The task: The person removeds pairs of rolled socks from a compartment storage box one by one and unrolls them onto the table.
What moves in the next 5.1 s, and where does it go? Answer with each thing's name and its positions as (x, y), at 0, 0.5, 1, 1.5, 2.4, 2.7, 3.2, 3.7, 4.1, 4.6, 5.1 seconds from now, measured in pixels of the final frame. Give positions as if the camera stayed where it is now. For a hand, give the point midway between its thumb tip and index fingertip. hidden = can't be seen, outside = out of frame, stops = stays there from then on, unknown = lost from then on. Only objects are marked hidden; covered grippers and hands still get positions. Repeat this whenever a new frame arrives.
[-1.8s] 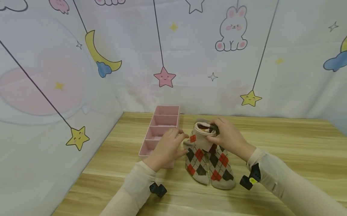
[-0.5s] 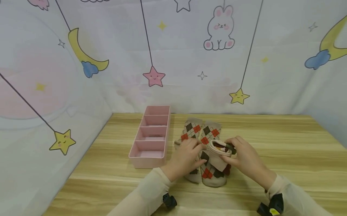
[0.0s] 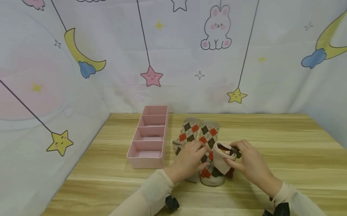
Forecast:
cream striped sock with maroon cuff and green toe: (226, 157) (227, 158) (232, 157) (233, 156) (234, 152) (234, 152) (233, 151) (233, 154) (232, 157) (231, 162) (230, 161)
left hand: (206, 156) (213, 161) (222, 161) (224, 160) (223, 153) (228, 158) (222, 152) (221, 154) stops
right hand: (224, 152) (226, 154) (230, 152) (228, 149) (229, 148) (229, 149) (228, 149) (228, 152) (228, 155) (226, 160) (226, 156)

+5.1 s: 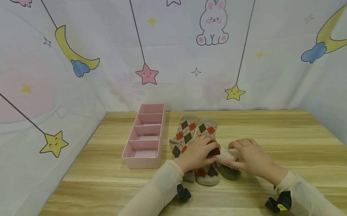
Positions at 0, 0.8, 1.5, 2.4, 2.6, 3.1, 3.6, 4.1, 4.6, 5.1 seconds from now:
cream striped sock with maroon cuff and green toe: (227, 160) (227, 157) (228, 155) (227, 157) (228, 157) (227, 156) (227, 154) (227, 153) stops
left hand: (215, 152) (213, 150) (219, 165) (219, 168) stops
right hand: (223, 155) (221, 149) (223, 145) (221, 149) (221, 150) (222, 142) (224, 137) (226, 133) (227, 130) (230, 130)

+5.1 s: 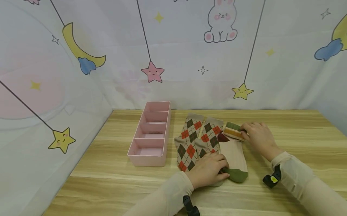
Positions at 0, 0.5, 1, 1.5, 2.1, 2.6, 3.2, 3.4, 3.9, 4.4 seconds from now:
left hand: (225, 170) (225, 171) (225, 172) (225, 174) (226, 177) stops
right hand: (236, 131) (235, 134) (235, 134) (237, 129) (237, 126) (236, 126) (234, 126) (233, 126) (234, 124) (235, 120)

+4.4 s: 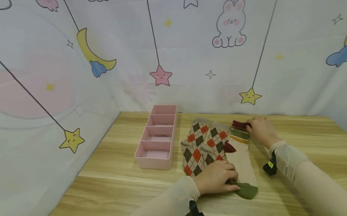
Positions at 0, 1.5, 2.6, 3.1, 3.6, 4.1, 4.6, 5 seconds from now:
cream striped sock with maroon cuff and green toe: (241, 157) (240, 155) (241, 155) (240, 154) (240, 152) (244, 149) (251, 150) (254, 152)
left hand: (233, 184) (233, 184) (235, 186) (235, 183) (236, 180) (239, 176) (244, 177) (249, 180)
right hand: (243, 125) (243, 119) (245, 122) (243, 123) (242, 119) (249, 116) (255, 115) (258, 116)

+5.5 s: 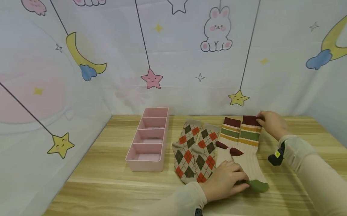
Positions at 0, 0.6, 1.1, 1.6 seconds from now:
cream striped sock with maroon cuff and green toe: (248, 154) (253, 157) (252, 160) (251, 160)
left hand: (244, 182) (255, 188) (251, 192) (251, 192)
right hand: (252, 119) (254, 122) (252, 126) (252, 127)

